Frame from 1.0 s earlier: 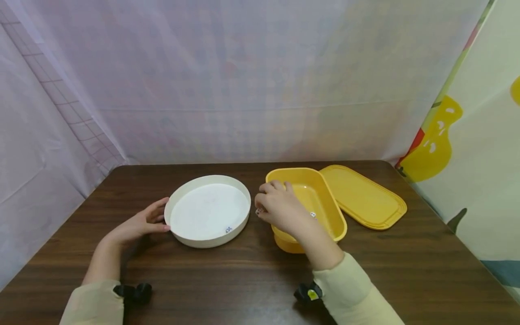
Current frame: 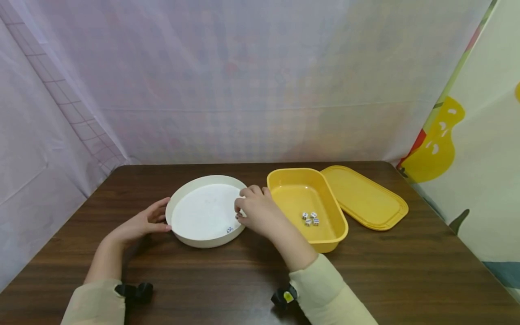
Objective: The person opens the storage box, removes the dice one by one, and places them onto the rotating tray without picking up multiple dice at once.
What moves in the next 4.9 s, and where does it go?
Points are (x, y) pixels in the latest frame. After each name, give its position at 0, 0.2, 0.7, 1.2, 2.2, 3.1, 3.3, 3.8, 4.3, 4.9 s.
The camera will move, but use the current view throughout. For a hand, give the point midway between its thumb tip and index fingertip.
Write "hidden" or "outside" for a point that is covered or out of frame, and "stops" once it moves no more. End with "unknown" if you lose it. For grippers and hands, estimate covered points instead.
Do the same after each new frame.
small white die: (238, 216) (237, 217) (235, 226) stops
right hand: (246, 215) (245, 216) (245, 216) (246, 216) (254, 212) (274, 210) (280, 209) (289, 205) (297, 206) (305, 211)

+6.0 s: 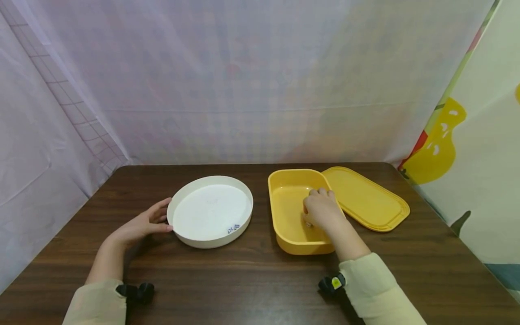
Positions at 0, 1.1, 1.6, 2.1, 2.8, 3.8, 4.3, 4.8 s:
small white die: (306, 215) (301, 211) (296, 208) (290, 204) (279, 203) (255, 208) (243, 210) (238, 216)
right hand: (313, 214) (305, 210) (301, 208) (295, 205) (285, 204) (263, 208) (252, 210) (246, 214)

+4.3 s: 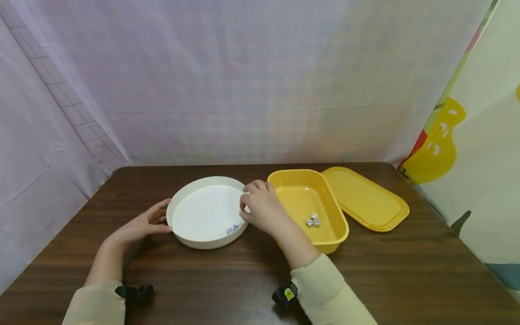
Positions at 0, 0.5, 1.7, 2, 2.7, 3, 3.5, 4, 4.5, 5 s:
small white die: (242, 210) (237, 217) hidden hidden (237, 222) stops
right hand: (251, 210) (245, 214) (246, 214) (247, 213) (258, 211) (265, 211) (278, 212) (290, 210) (300, 210) (306, 213)

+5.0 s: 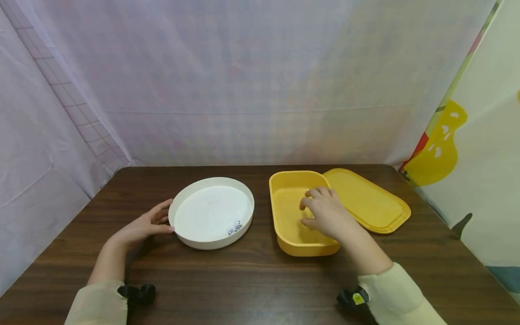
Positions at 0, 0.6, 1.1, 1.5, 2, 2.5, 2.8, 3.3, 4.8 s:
small white die: hidden hidden (311, 221) (310, 222) (310, 222) (306, 218) (303, 218) (295, 215) (257, 214)
right hand: (307, 214) (311, 218) (315, 221) (317, 222) (315, 221) (311, 218) (308, 217) (299, 215) (264, 214)

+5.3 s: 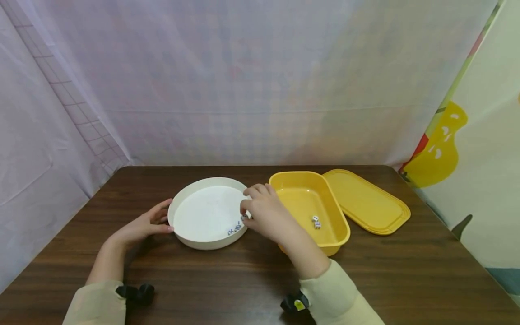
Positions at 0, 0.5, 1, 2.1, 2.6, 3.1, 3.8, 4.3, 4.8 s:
small white die: (244, 218) (234, 218) (229, 220) (231, 216) stops
right hand: (251, 216) (242, 217) (237, 219) (238, 220) (238, 220) (243, 219) (257, 218) (269, 217) (281, 215)

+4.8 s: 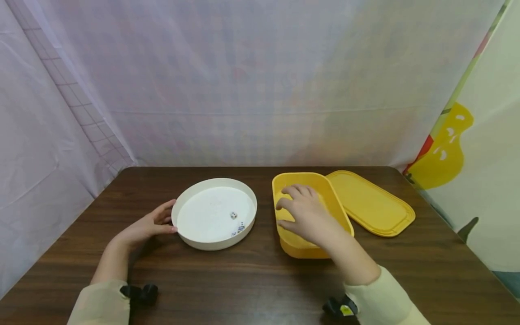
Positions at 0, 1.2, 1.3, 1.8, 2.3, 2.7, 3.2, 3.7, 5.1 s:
right hand: (285, 216) (311, 218) (312, 219) (317, 218) (324, 218) (325, 220) (324, 221) (324, 223) (315, 220)

